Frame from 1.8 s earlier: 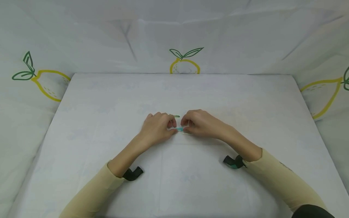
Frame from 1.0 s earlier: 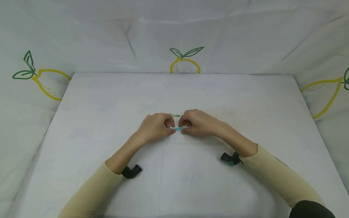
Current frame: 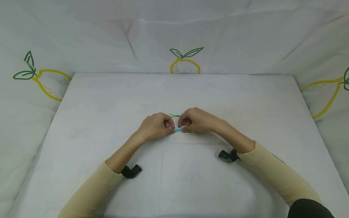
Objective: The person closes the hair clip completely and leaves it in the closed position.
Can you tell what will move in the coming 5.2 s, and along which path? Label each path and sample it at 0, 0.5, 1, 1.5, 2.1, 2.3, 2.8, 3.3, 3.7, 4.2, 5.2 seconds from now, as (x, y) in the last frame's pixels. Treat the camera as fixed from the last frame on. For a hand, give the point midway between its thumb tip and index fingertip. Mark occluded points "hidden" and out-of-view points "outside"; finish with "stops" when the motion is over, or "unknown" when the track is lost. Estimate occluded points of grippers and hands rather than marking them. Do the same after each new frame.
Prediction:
light blue hair clip: (179, 130) (179, 130) (178, 129) (180, 124) (181, 120) (181, 120) (181, 121) (181, 119) stops
left hand: (177, 131) (177, 132) (177, 130) (180, 126) (183, 124) (182, 124) (182, 122) (182, 121) stops
right hand: (186, 131) (186, 131) (186, 130) (188, 124) (187, 121) (188, 121) stops

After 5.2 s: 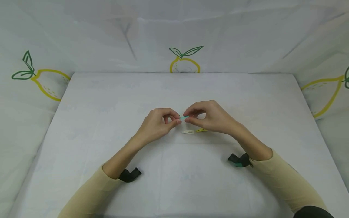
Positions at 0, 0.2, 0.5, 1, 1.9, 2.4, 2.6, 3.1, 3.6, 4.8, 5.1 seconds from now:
light blue hair clip: (183, 118) (183, 118) (184, 118) (185, 118) (185, 118) (185, 118) (185, 119) (187, 120) (187, 122) stops
right hand: (190, 120) (191, 119) (191, 119) (193, 120) (194, 119) (194, 120) (195, 122) (196, 122) (196, 124) stops

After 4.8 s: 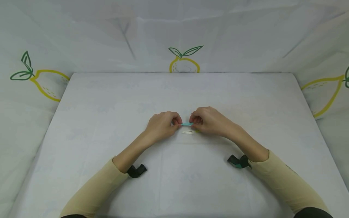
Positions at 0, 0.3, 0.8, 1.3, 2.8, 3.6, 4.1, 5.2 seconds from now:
left hand: (184, 126) (185, 126) (184, 126) (184, 127) (184, 125) (180, 118) (177, 116) (173, 118)
right hand: (196, 126) (197, 126) (196, 127) (196, 128) (193, 123) (189, 118) (186, 116) (182, 116)

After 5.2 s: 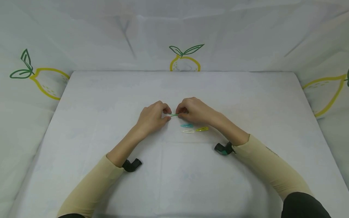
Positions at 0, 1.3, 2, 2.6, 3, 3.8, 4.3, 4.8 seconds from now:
green hair clip: (174, 115) (176, 113) (177, 112) (179, 112) (180, 114) (181, 112) stops
left hand: (174, 117) (175, 115) (177, 114) stops
right hand: (182, 115) (184, 113) (185, 112) (187, 112) (188, 114) (188, 112) stops

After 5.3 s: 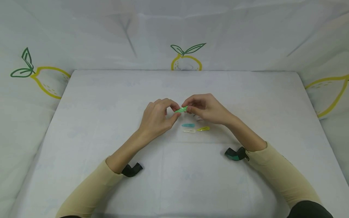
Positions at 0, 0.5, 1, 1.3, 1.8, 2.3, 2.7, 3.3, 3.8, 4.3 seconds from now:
green hair clip: (182, 110) (183, 109) (183, 109) (183, 109) (183, 111) (184, 111) (184, 112) (185, 114) (186, 115) (187, 117)
left hand: (183, 112) (183, 112) (183, 111) (182, 112) (182, 114) (182, 114) (182, 115) (182, 116) (183, 118) (183, 120)
right hand: (190, 109) (190, 110) (192, 110) (192, 110) (192, 113) (193, 113) (194, 114) (195, 115) (196, 117) (196, 119)

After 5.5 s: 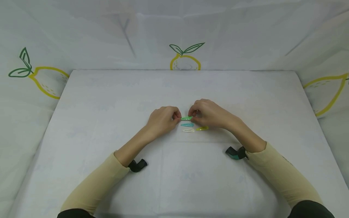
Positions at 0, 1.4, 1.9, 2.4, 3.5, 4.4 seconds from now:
left hand: (183, 120) (188, 119) (192, 119) (197, 119) (200, 120) (196, 115)
right hand: (196, 119) (198, 116) (201, 116) (204, 118) (207, 118) (204, 114)

